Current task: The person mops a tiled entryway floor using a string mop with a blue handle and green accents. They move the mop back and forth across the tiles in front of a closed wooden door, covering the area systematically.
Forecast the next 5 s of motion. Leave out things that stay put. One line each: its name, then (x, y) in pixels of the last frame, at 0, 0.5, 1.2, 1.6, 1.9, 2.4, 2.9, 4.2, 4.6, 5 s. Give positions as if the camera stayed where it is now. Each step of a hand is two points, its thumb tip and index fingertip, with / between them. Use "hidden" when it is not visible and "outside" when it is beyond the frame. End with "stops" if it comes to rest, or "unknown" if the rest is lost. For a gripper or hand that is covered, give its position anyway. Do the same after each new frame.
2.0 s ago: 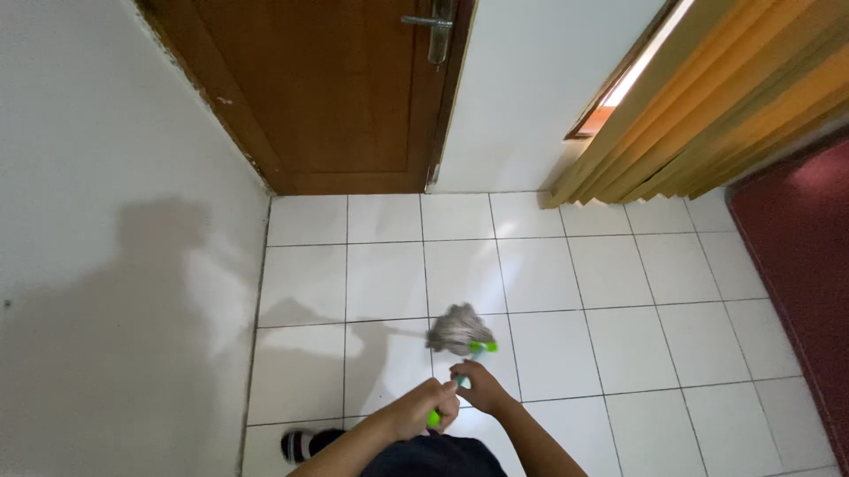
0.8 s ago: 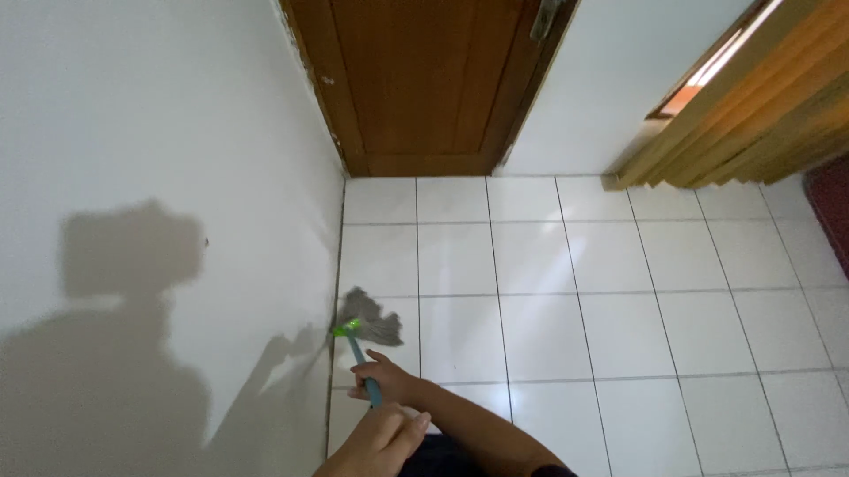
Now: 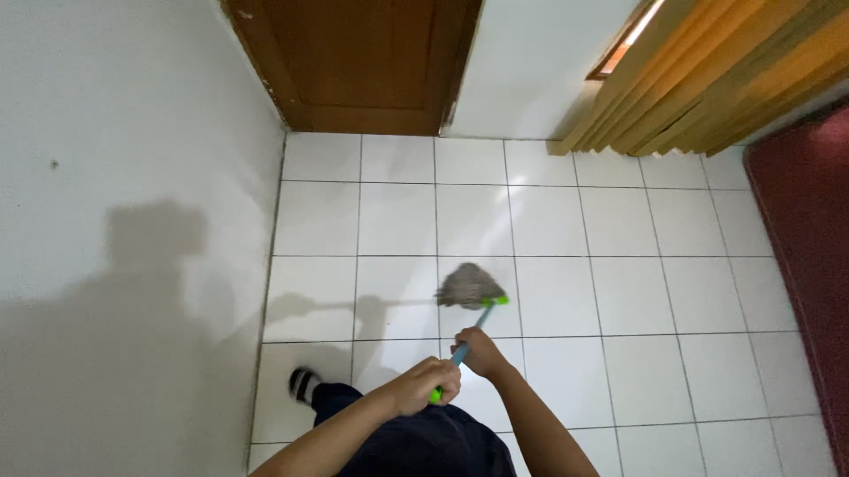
string mop with blue handle and green accents: (488, 306) (521, 337) (258, 336) (255, 365) (377, 353) (537, 369) (464, 386) (415, 429) (527, 428) (507, 451)
left hand: (453, 376)/(439, 399) (454, 378)/(447, 404) (274, 449)/outside outside (375, 458)/outside (470, 404)/(448, 437) (394, 464)/outside outside outside outside
right hand: (450, 350)/(459, 356) (457, 368)/(468, 369) (259, 400)/(269, 392) (274, 428)/(284, 417) (371, 406)/(384, 407) (477, 390)/(486, 385) (402, 419)/(413, 424) (405, 467)/(417, 471) (480, 447)/(488, 451) (439, 456)/(452, 459)

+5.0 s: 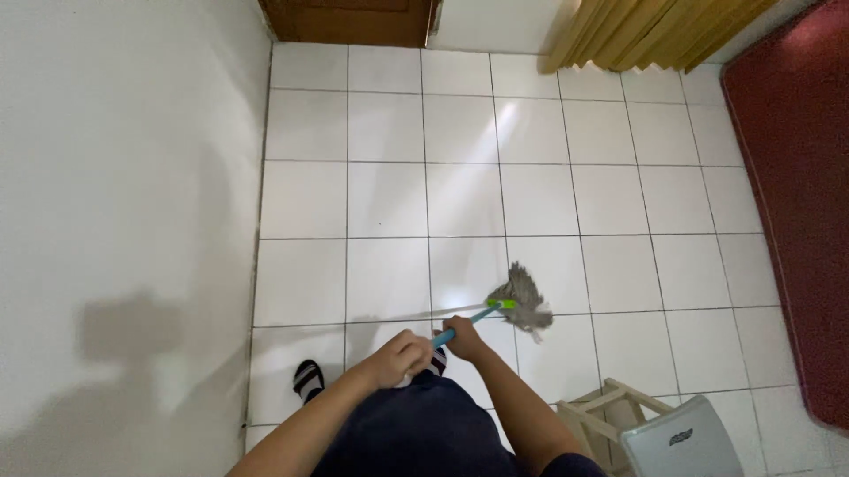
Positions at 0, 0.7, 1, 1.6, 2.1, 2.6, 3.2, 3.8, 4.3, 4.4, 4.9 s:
string mop with blue handle and green accents: (496, 307) (239, 311) (225, 337) (467, 354) (518, 363) (322, 341) (229, 359) (483, 307) (514, 312) (499, 308) (307, 290)
left hand: (423, 350)/(407, 375) (266, 440)/(241, 457) (289, 465)/outside (454, 441)/(436, 454) (446, 396)/(427, 420) (277, 422)/(260, 458) (283, 453)/(251, 473) (437, 351)/(426, 369) (445, 323)/(438, 335) (428, 324)/(424, 337) (324, 362)/(297, 386)
right hand: (433, 333)/(446, 335) (238, 376)/(268, 372) (249, 408)/(269, 399) (444, 386)/(457, 388) (452, 368)/(464, 374) (299, 376)/(312, 377) (264, 404)/(285, 393) (439, 329)/(450, 340) (456, 329)/(460, 334) (438, 331)/(441, 331) (292, 348)/(317, 336)

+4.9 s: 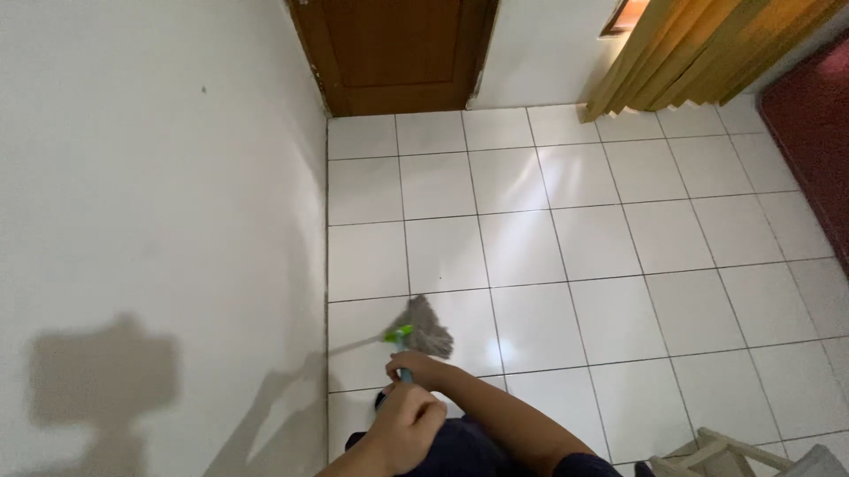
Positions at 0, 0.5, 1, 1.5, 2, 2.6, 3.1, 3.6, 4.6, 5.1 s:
string mop with blue handle and green accents: (401, 337) (353, 350) (499, 296) (616, 289) (533, 282) (351, 273) (447, 241) (596, 232) (353, 209) (391, 210)
left hand: (441, 410)/(419, 436) (443, 425)/(411, 436) (544, 355)/(522, 365) (569, 303)/(560, 317) (484, 309)/(488, 317) (424, 323)/(400, 339) (485, 274)/(467, 297) (524, 213)/(526, 259) (430, 214)/(411, 243) (433, 211)/(423, 234)
right hand: (383, 396)/(405, 382) (373, 406)/(386, 393) (478, 339)/(490, 345) (558, 313)/(570, 315) (474, 318)/(486, 320) (357, 331)/(363, 324) (439, 302)/(450, 302) (537, 268)/(545, 270) (361, 263)/(370, 262) (397, 263)/(407, 265)

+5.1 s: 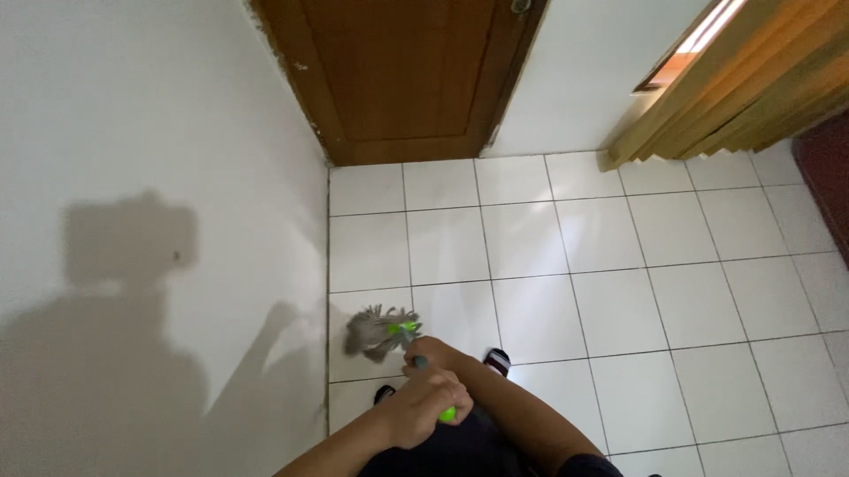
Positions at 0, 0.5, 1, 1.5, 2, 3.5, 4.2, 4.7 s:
string mop with blue handle and green accents: (401, 333) (574, 276) (601, 281) (424, 272) (391, 258) (389, 218) (479, 199) (588, 174)
left hand: (459, 394)/(445, 422) (563, 310)/(545, 322) (514, 277)/(511, 311) (439, 286)/(427, 320) (455, 286)/(434, 316) (425, 241)/(410, 264) (492, 218)/(478, 231) (535, 198)/(531, 211)
right hand: (407, 372)/(417, 372) (540, 312)/(538, 311) (518, 310)/(524, 311) (407, 318)/(396, 310) (394, 311)/(400, 307) (369, 278)/(390, 279) (460, 259)/(469, 256) (533, 222)/(540, 231)

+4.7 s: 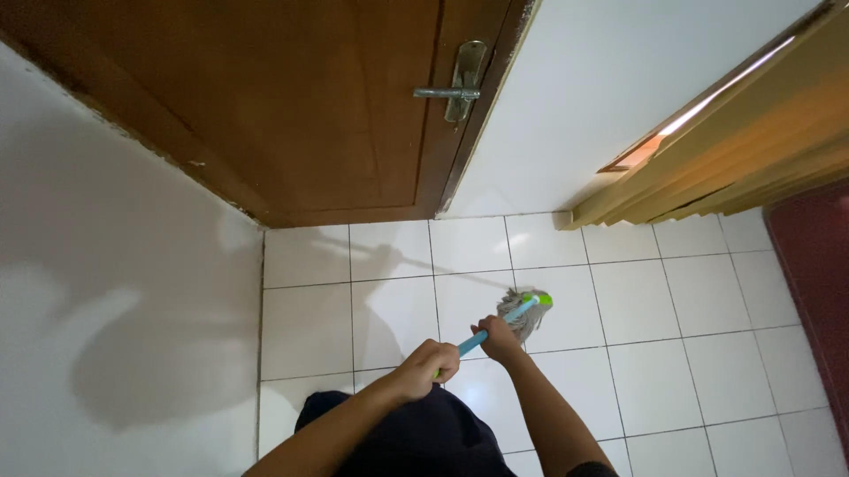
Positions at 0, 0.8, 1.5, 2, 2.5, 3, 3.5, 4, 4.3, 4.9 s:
string mop with blue handle and green accents: (528, 305) (227, 267) (414, 233) (534, 271) (371, 262) (234, 275) (433, 296) (536, 319) (446, 326) (198, 359)
left hand: (451, 357)/(441, 378) (233, 359)/(226, 384) (403, 364)/(386, 380) (456, 327)/(447, 342) (338, 373)/(326, 388) (283, 415)/(240, 429) (418, 390)/(397, 412) (446, 353)/(435, 374) (370, 380)/(360, 405) outside
right hand: (472, 328)/(479, 338) (231, 327)/(246, 322) (398, 295)/(407, 299) (476, 307)/(483, 317) (338, 322)/(350, 327) (248, 340)/(263, 337) (412, 342)/(420, 341) (460, 340)/(465, 342) (381, 359)/(402, 364) (236, 395)/(243, 394)

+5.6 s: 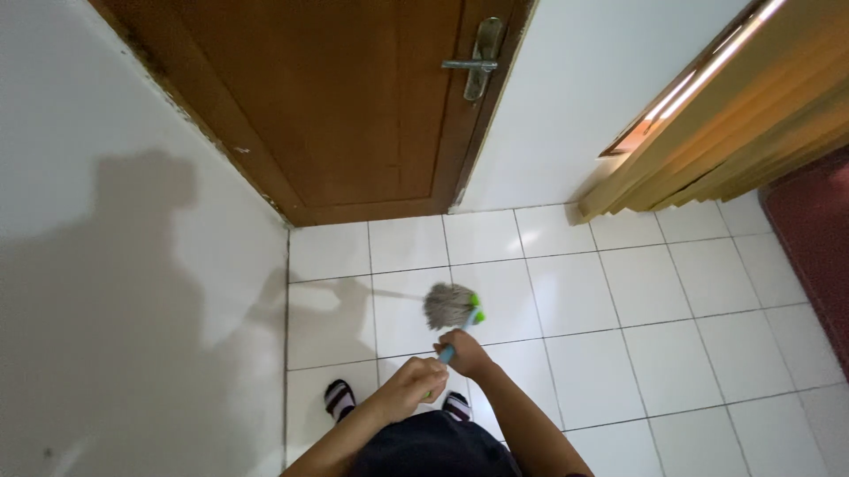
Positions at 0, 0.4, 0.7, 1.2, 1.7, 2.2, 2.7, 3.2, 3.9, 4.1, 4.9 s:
string mop with blue handle and green accents: (471, 315) (556, 320) (507, 321) (316, 344) (322, 365) (520, 358) (546, 392) (360, 402) (348, 423) (435, 425) (523, 452)
left hand: (444, 372)/(422, 399) (481, 359)/(476, 380) (440, 368)/(433, 398) (359, 450)/(336, 475) outside (504, 440)/(488, 460) (479, 431)/(469, 460) outside outside outside outside
right hand: (434, 349)/(445, 357) (485, 351)/(494, 353) (442, 355)/(451, 363) (318, 404)/(320, 402) (340, 423)/(346, 420) (481, 390)/(490, 399) (473, 405)/(487, 415) (332, 444)/(335, 442) outside/(367, 473) (418, 472)/(430, 467) (463, 456)/(472, 466)

